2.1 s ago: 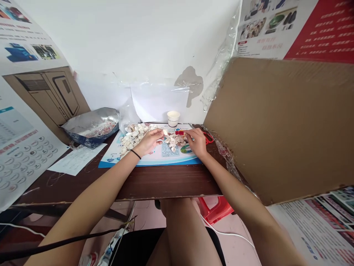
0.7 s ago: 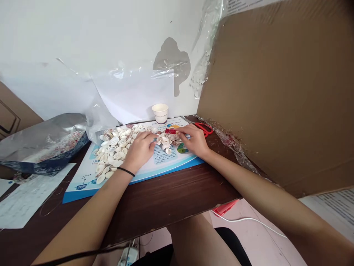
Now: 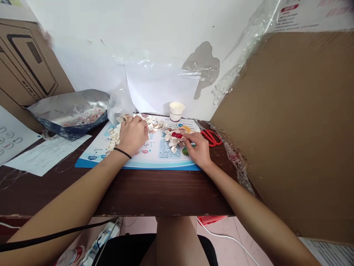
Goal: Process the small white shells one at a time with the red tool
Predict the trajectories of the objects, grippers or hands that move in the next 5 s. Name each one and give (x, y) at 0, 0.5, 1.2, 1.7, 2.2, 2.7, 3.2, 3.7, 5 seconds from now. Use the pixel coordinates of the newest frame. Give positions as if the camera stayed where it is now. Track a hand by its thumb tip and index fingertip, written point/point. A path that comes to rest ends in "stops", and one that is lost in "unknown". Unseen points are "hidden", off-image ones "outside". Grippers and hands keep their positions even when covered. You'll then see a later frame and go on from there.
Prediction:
small white shell: hidden (173, 140) (171, 137) stops
left hand: (146, 126)/(148, 129) (176, 141)/(174, 144) (172, 137)/(170, 139) (172, 138)/(169, 137) (172, 137)/(170, 138) (172, 136)/(169, 137) (172, 138)/(170, 139) (175, 140)/(171, 140) (175, 140)/(170, 138)

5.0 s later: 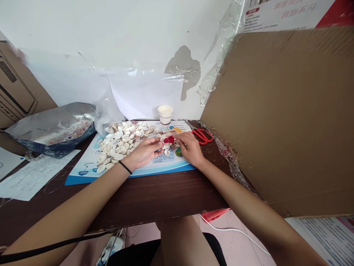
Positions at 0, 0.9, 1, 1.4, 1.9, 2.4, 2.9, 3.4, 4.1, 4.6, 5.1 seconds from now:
small red tool: (169, 140) (170, 140) (170, 139) (174, 133) (171, 139) stops

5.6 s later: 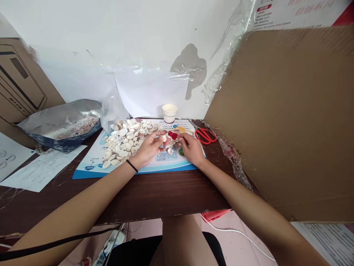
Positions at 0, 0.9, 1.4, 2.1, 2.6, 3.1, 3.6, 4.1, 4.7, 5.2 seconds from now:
small red tool: (173, 135) (175, 134) (174, 136) (171, 139) (172, 143) (173, 141) (171, 139) (173, 138) (174, 141) (175, 135)
right hand: (180, 139)/(175, 138) (181, 138)/(177, 138) (180, 138)/(176, 140) (178, 142)/(172, 142) (180, 145)/(173, 145) (182, 142)/(179, 146) (179, 141)/(176, 147) (179, 141)/(176, 145) (181, 142)/(180, 149) (182, 139)/(179, 144)

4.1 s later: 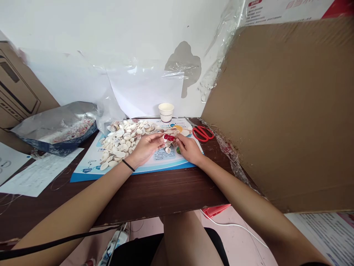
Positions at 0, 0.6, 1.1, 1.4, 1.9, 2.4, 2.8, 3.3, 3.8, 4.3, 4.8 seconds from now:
right hand: (176, 140)/(173, 144) (178, 141)/(178, 147) (179, 138)/(177, 142) (177, 144)/(173, 146) (178, 143)/(177, 146) (179, 137)/(177, 139) (176, 144)/(173, 147) (178, 144)/(178, 149) (180, 137)/(177, 138) (182, 137)/(181, 142) (181, 140)/(177, 141)

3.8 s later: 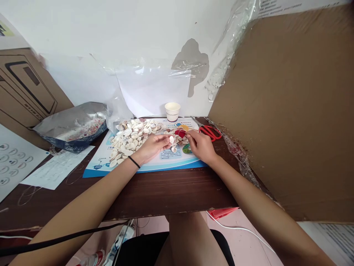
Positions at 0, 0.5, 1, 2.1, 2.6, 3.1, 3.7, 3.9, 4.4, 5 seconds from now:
small red tool: (180, 133) (181, 137) (180, 138) (175, 136) (177, 133) (173, 136) (172, 139) (174, 137) (180, 131) (173, 138)

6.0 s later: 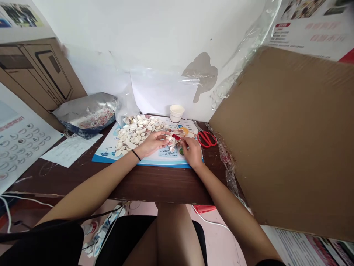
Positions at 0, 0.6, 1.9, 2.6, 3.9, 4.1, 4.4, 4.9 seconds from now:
left hand: (171, 141)/(170, 135) (171, 139)/(170, 134) (168, 137)/(168, 129) (170, 138)/(172, 130) (144, 121)/(148, 120) (150, 130)/(152, 117) (155, 136)/(157, 127) (152, 135)/(153, 136)

